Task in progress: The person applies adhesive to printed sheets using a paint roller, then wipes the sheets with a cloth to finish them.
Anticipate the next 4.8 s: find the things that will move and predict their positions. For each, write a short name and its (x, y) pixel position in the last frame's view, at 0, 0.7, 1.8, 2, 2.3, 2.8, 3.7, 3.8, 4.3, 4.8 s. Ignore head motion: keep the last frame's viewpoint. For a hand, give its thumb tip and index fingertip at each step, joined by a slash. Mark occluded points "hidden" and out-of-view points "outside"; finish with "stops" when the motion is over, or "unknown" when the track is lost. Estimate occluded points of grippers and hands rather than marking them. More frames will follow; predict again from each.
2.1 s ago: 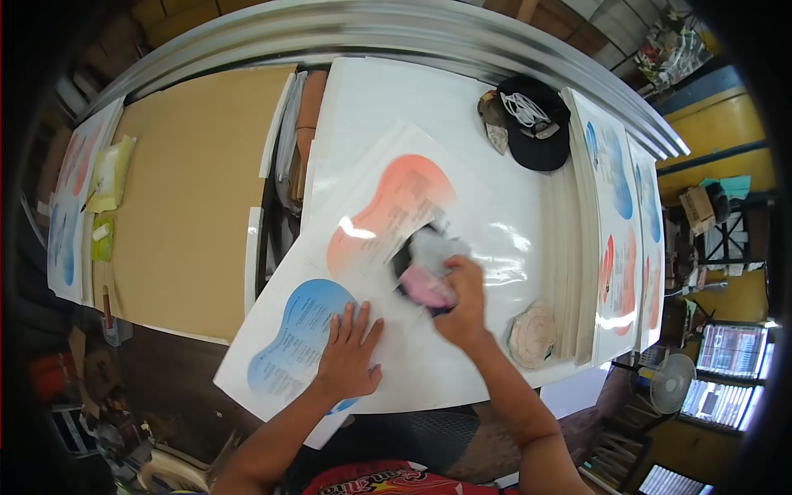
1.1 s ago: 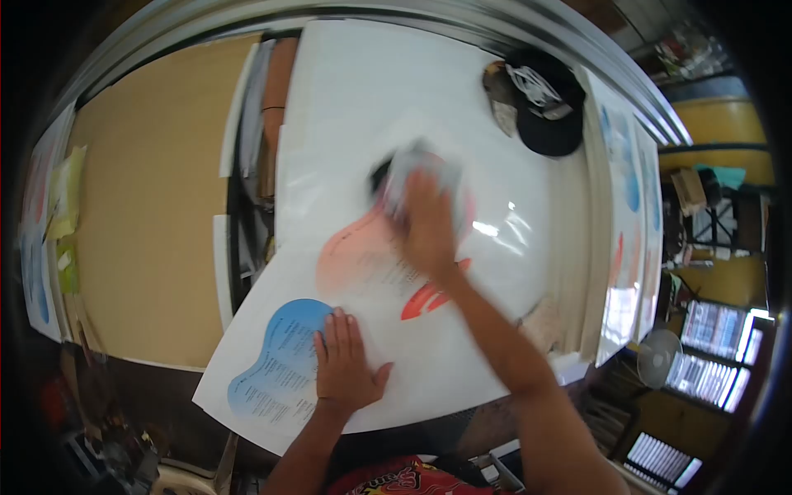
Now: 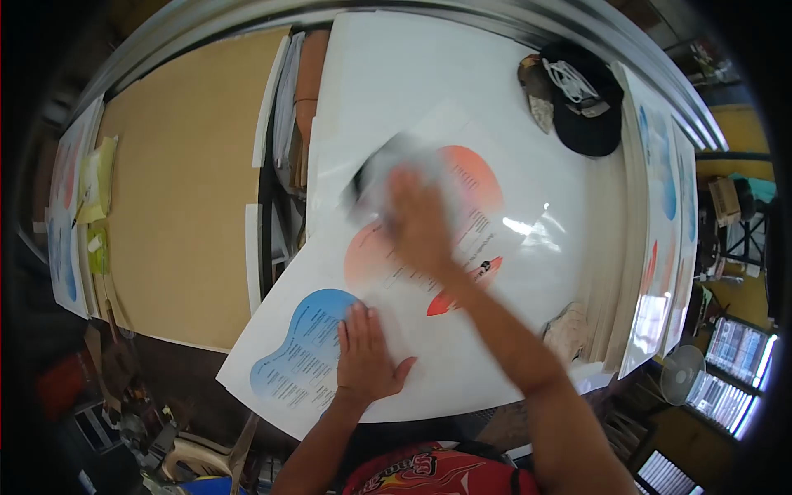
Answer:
glossy sheet printed with red and blue shapes: (377, 285) (407, 306) (407, 292) (409, 289) (409, 294) (369, 365) (103, 369) (204, 347) (355, 307) (337, 296)
gray, pink and navy wiping cloth: (402, 188) (391, 342) (480, 262) (431, 342) (527, 353) (512, 423) (606, 380) (624, 375) (468, 332) (487, 282)
left hand: (410, 361)/(367, 316) (405, 318)/(392, 259) (441, 248)/(445, 196) (449, 244)/(446, 192) (383, 262)/(344, 204) (284, 342)/(278, 328) (71, 424)/(66, 388) (219, 429)/(216, 411) (349, 365)/(338, 332) (330, 325)/(328, 283)
right hand: (391, 219)/(396, 175) (390, 374)/(359, 353) (445, 295)/(463, 257) (432, 347)/(435, 312) (528, 352)/(535, 337) (534, 426)/(528, 408) (637, 382)/(628, 349) (651, 377)/(652, 345) (450, 363)/(459, 345) (452, 285)/(461, 278)

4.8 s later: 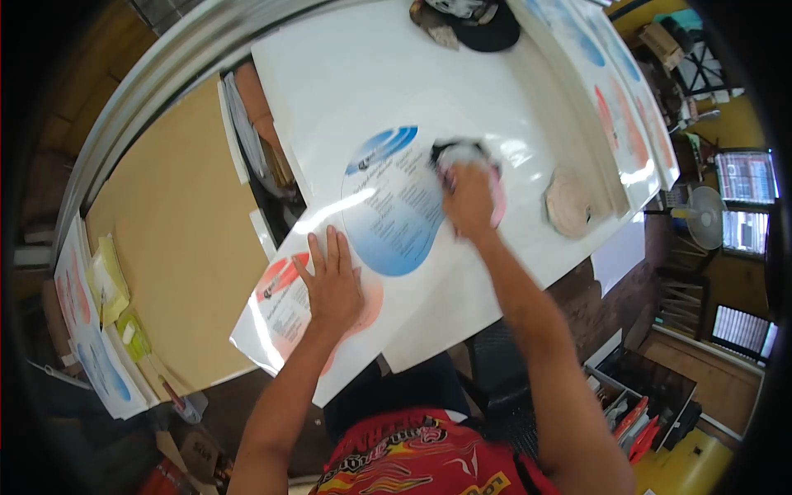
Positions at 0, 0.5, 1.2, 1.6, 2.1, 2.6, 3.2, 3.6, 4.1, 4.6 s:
glossy sheet printed with red and blue shapes: (355, 250) (354, 237) (376, 226) (370, 220) (373, 240) (397, 248) (401, 236) (408, 234) (399, 229) (384, 240)
gray, pink and navy wiping cloth: (468, 176) (420, 121) (414, 97) (456, 121) (564, 232) (579, 257) (502, 145) (528, 193) (449, 234) (397, 146)
left hand: (359, 274)/(341, 237) (391, 266)/(355, 227) (386, 264)/(353, 222) (386, 265)/(355, 221) (302, 258)/(282, 247) (411, 340)/(403, 299) (430, 262)/(411, 216) (428, 259)/(411, 214) (436, 277)/(390, 212) (429, 281)/(369, 213)
right hand: (441, 192)/(445, 183) (403, 130)/(408, 130) (401, 116)/(404, 113) (440, 125)/(443, 119) (579, 204)/(558, 202) (569, 250)/(579, 236) (489, 147)/(498, 153) (517, 201)/(524, 200) (454, 247)/(442, 235) (382, 171)/(385, 169)

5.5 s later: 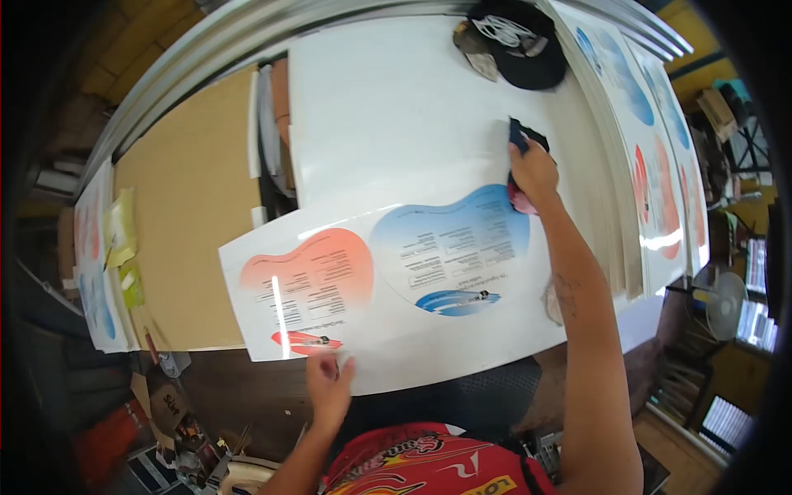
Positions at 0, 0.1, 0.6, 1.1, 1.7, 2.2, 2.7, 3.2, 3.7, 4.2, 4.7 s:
glossy sheet printed with red and blue shapes: (377, 275) (377, 275) (342, 219) (430, 249) (439, 240) (436, 238) (436, 238) (434, 237) (440, 238) (444, 233) (451, 222)
gray, pink and navy wiping cloth: (526, 161) (523, 165) (607, 255) (435, 238) (470, 224) (488, 114) (470, 94) (460, 86) (468, 133) (541, 121) (440, 224)
left hand: (355, 360)/(339, 352) (334, 360)/(332, 362) (212, 240)/(218, 227) (385, 280)/(361, 237) (399, 309)/(375, 253) (403, 316)/(378, 254) (406, 319)/(376, 260) (406, 317)/(375, 260) (403, 318)/(375, 258) (402, 317)/(376, 249) (404, 310)/(350, 242)
right hand: (511, 146)/(525, 143) (514, 148)/(528, 147) (609, 238)/(607, 237) (424, 271)/(434, 266) (475, 241)/(472, 237) (456, 140)/(461, 142) (446, 89)/(464, 93) (445, 79)/(458, 81) (463, 130)/(472, 130) (520, 121)/(531, 127) (438, 250)/(439, 241)

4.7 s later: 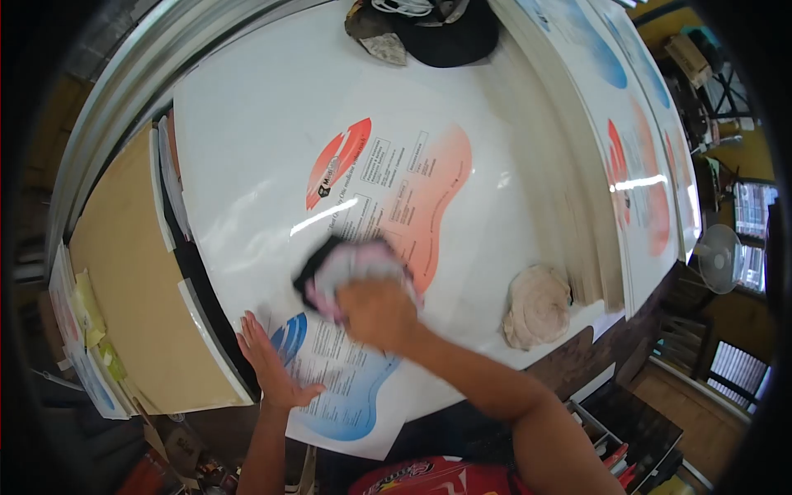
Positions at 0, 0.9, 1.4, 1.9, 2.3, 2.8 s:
glossy sheet printed with red and blue shapes: (353, 285) outside outside outside hidden (742, 162)
gray, pink and navy wiping cloth: (353, 275) (525, 273) stops
left hand: (329, 381)/(256, 322) outside (156, 427)/(140, 419) (162, 434)/(155, 417) outside/(121, 494) unknown
right hand: (355, 306)/(354, 296) (549, 433)/(492, 371) unknown

